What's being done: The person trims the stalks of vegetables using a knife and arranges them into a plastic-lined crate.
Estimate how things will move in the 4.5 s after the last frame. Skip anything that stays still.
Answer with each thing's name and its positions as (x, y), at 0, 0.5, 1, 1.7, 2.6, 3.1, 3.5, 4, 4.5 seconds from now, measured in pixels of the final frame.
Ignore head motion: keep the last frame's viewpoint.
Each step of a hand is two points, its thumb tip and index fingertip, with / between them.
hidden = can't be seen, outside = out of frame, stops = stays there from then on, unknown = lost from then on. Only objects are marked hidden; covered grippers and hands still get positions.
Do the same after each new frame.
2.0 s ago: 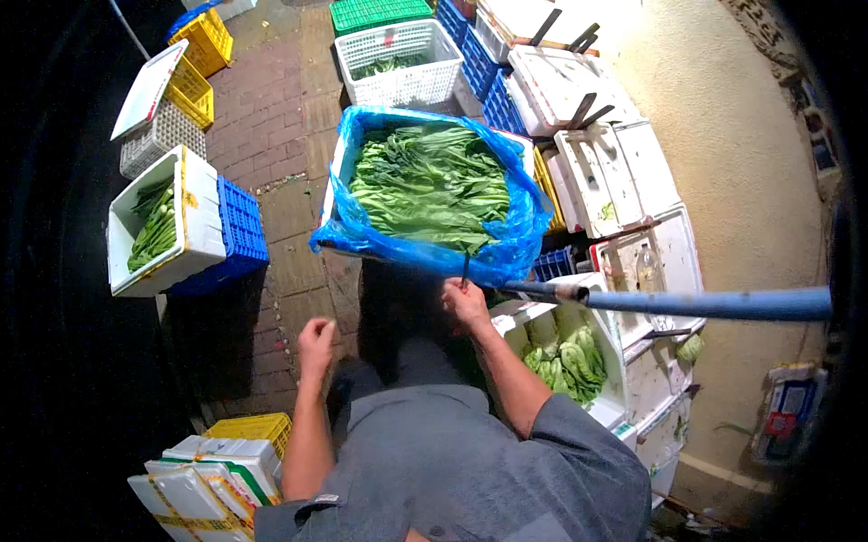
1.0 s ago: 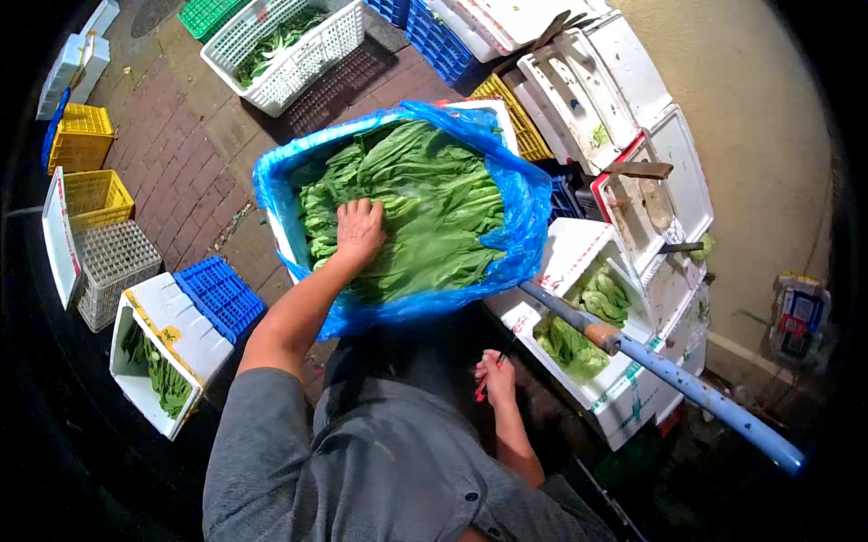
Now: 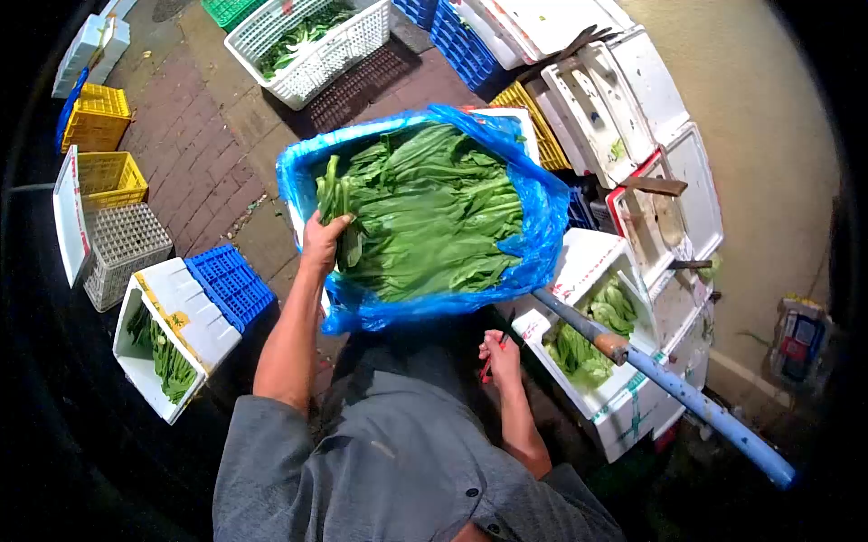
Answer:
red-handled knife: (494, 355) (386, 168) (333, 207) hidden hidden hidden hidden hidden hidden
bunch of thin-stemmed greens: (338, 214) (308, 288) (293, 303) (506, 369) (601, 486) (621, 491) (621, 500) (662, 468) (659, 425)
left hand: (348, 217)/(346, 204) (319, 292)/(318, 279) (297, 306)/(296, 291) (497, 397)/(501, 371) (591, 494)/(591, 487) (616, 495)/(614, 490) (617, 502)/(616, 499) (661, 466)/(658, 465) (661, 425)/(659, 419)
right hand: (488, 337)/(486, 334) (384, 178)/(395, 179) (328, 215)/(336, 213) (519, 383)/(519, 364) (614, 487)/(609, 486) (622, 503)/(619, 501) (617, 502)/(619, 499) (595, 502)/(593, 500) (605, 491)/(603, 491)

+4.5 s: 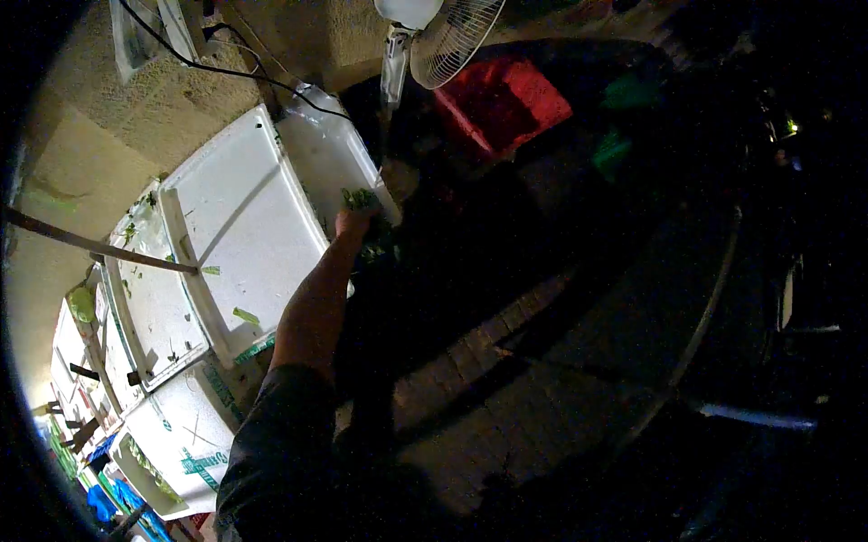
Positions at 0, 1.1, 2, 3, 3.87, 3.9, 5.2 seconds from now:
red-handled knife: hidden (453, 438) (268, 516) outside hidden hidden hidden
foam box of lettuce with blue plastic liner: (106, 504) (106, 504) (106, 504) (106, 504) (151, 517) stops
bunch of thin-stemmed greens: (366, 221) (338, 303) hidden hidden hidden hidden hidden
left hand: (373, 209)/(365, 208) (385, 528)/(390, 528) outside outside outside outside outside
right hand: (491, 429)/(488, 429) (425, 435)/(427, 429) (278, 524)/(278, 517) outside outside/(168, 540) outside/(169, 540) (140, 508)/(140, 504)

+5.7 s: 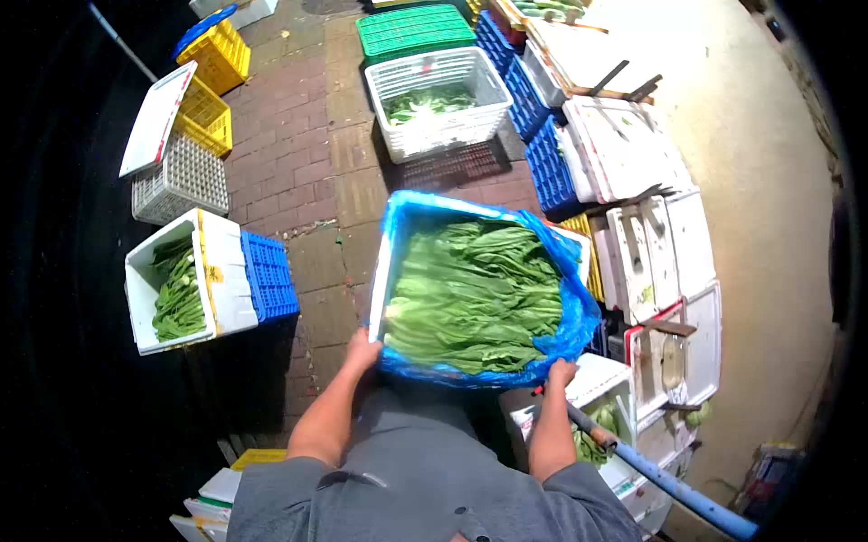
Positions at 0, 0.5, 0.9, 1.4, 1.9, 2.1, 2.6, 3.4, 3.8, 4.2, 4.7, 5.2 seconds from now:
red-handled knife: (542, 388) (543, 393) (526, 383) (511, 337) (496, 297) (495, 293) (497, 300) (497, 309) (508, 296) (557, 306) (583, 294) (601, 286)
foam box of lettuce with blue plastic liner: (481, 291) (480, 297) (485, 261) (513, 205) (522, 181) (522, 177) (524, 179) (512, 176) (525, 172) (525, 171) (532, 175) (533, 186)
white plastic basket of trimmings: (437, 103) (437, 103) (437, 103) (437, 103) (437, 103) (440, 88) (433, 98) (417, 117) (387, 145) stops
black plastic crate: hidden hidden hidden hidden hidden (438, 117) (438, 117) (438, 117) (411, 214) (386, 243) stops
left hand: (377, 341)/(372, 334) (376, 336)/(368, 327) (373, 262)/(370, 253) (426, 149)/(422, 137) (454, 100)/(450, 98) (430, 107)/(428, 108) (399, 126)/(394, 125) (405, 167)/(403, 161) (426, 219)/(421, 212) (440, 187)/(438, 188) (517, 268)/(516, 244) (535, 270)/(537, 249)
right hand: (561, 358)/(563, 360) (563, 364)/(565, 361) (545, 354)/(545, 359) (528, 318)/(525, 319) (519, 277)/(515, 279) (519, 274)/(514, 276) (522, 284)/(508, 290) (517, 290)/(510, 298) (521, 279)/(509, 291) (576, 289)/(567, 292) (605, 236)/(605, 243) (606, 271)/(604, 274)

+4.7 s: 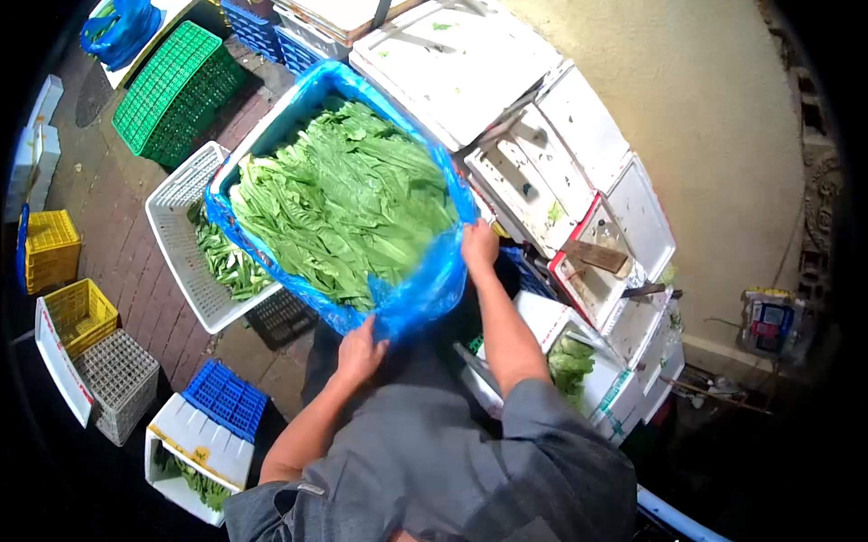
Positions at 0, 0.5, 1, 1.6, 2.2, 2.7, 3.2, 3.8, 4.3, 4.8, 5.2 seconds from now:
red-handled knife: (475, 292) (495, 250) (501, 292) (386, 230) (236, 150) (272, 189) (289, 151) (191, 202) (122, 331) (135, 303) (144, 286)
long-leaf lettuce head: hidden hidden hidden (299, 216) (284, 209) (276, 231) (262, 221) (130, 311) (142, 361) (145, 366) (149, 366)
left hand: (385, 344)/(370, 316) (405, 330)/(395, 306) (405, 358)/(402, 343) (265, 250)/(267, 244) (250, 313)/(252, 308) (292, 225)/(239, 191) (259, 183)/(232, 149) (101, 298)/(83, 267) (134, 351)/(118, 319) (143, 358)/(129, 320) (145, 365)/(134, 325)
right hand: (469, 225)/(473, 228) (494, 230)/(493, 233) (497, 263)/(500, 269) (312, 187)/(313, 179) (229, 163)/(254, 157) (250, 206)/(251, 182) (249, 171)/(258, 140) (198, 221)/(199, 202) (130, 348)/(99, 309) (126, 343)/(112, 330) (128, 331)/(117, 329)

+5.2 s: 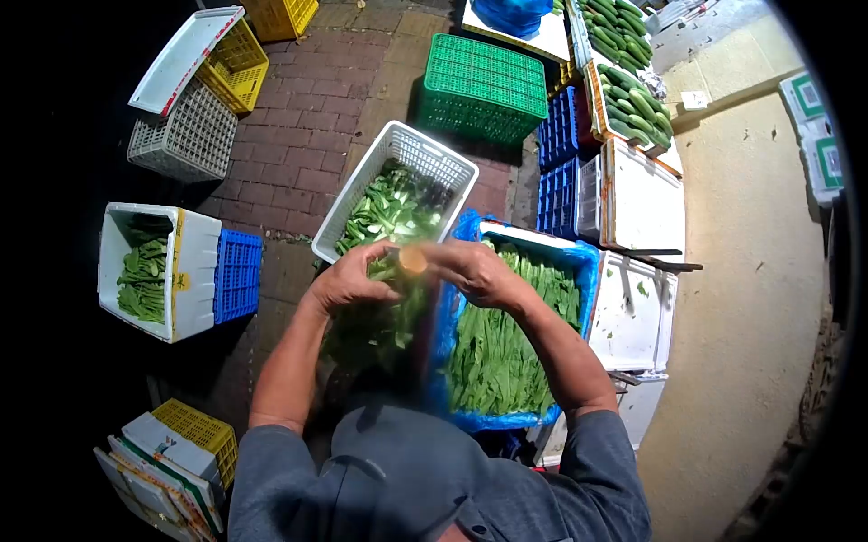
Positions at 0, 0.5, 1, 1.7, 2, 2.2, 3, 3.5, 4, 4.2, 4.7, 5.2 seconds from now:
red-handled knife: (443, 246) (436, 230) (448, 326) hidden hidden hidden hidden hidden hidden hidden (561, 505) (537, 470)
long-leaf lettuce head: (389, 295) (380, 296) (404, 257) (476, 288) (578, 361) (605, 418) (590, 462) (583, 457) (582, 460) (582, 462) (584, 454) (584, 454)
small pale lettuce leaf scrap: (567, 445) (567, 445) (567, 445) (567, 445) (567, 445) (567, 445) hidden hidden hidden hidden (554, 450) (531, 363)
left hand: (399, 299)/(409, 253) (389, 291)/(388, 254) (412, 304)/(428, 264) (471, 310)/(469, 296) (568, 361)/(559, 348) (607, 405)/(597, 402) (589, 429)/(580, 426) (570, 440)/(572, 438) (573, 443)/(572, 440) (572, 442)/(571, 440) (559, 450)/(560, 445) (533, 372)/(531, 365)
right hand: (431, 271)/(412, 245) (437, 239)/(436, 233) (435, 261)/(424, 270) (468, 352)/(475, 315) (538, 409)/(545, 378) (563, 452)/(571, 429) (557, 464)/(562, 466) (548, 464)/(547, 472) (541, 468)/(541, 471) (540, 476)/(542, 479) (565, 496)/(565, 499) (551, 460)/(549, 458)

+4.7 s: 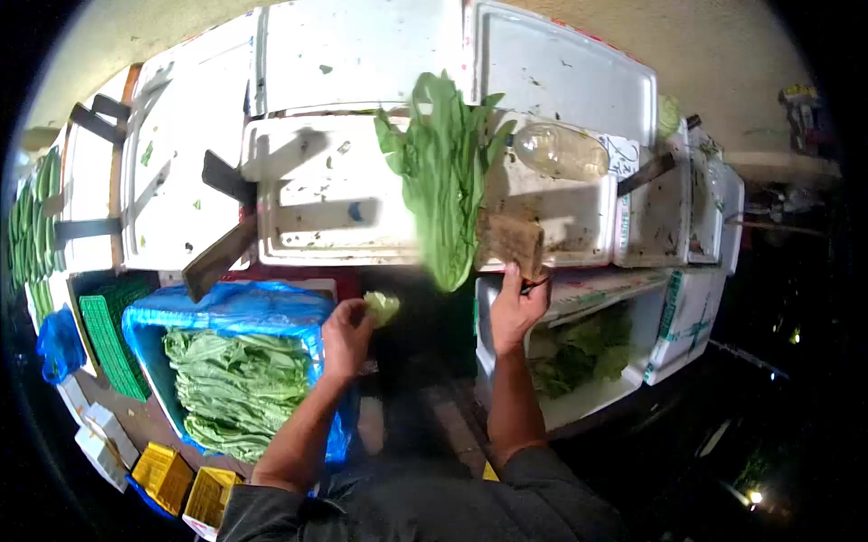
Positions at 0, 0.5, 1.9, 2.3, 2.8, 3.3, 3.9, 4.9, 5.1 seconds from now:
red-handled knife: (532, 286) (407, 366) hidden hidden hidden hidden hidden (225, 535) (205, 521)
long-leaf lettuce head: hidden hidden (212, 455) (192, 486) outside outside outside outside outside
small pale lettuce leaf scrap: (381, 308) (226, 426) hidden hidden hidden hidden hidden hidden hidden
left hand: (371, 316)/(364, 306) (236, 432)/(232, 429) (191, 454)/(195, 443) (176, 497)/(169, 478) outside outside outside outside outside
right hand: (510, 270)/(520, 269) (391, 335)/(392, 327) (230, 467)/(216, 451) (225, 485)/(203, 477) outside outside outside (229, 537)/(223, 534) (212, 525)/(207, 523)

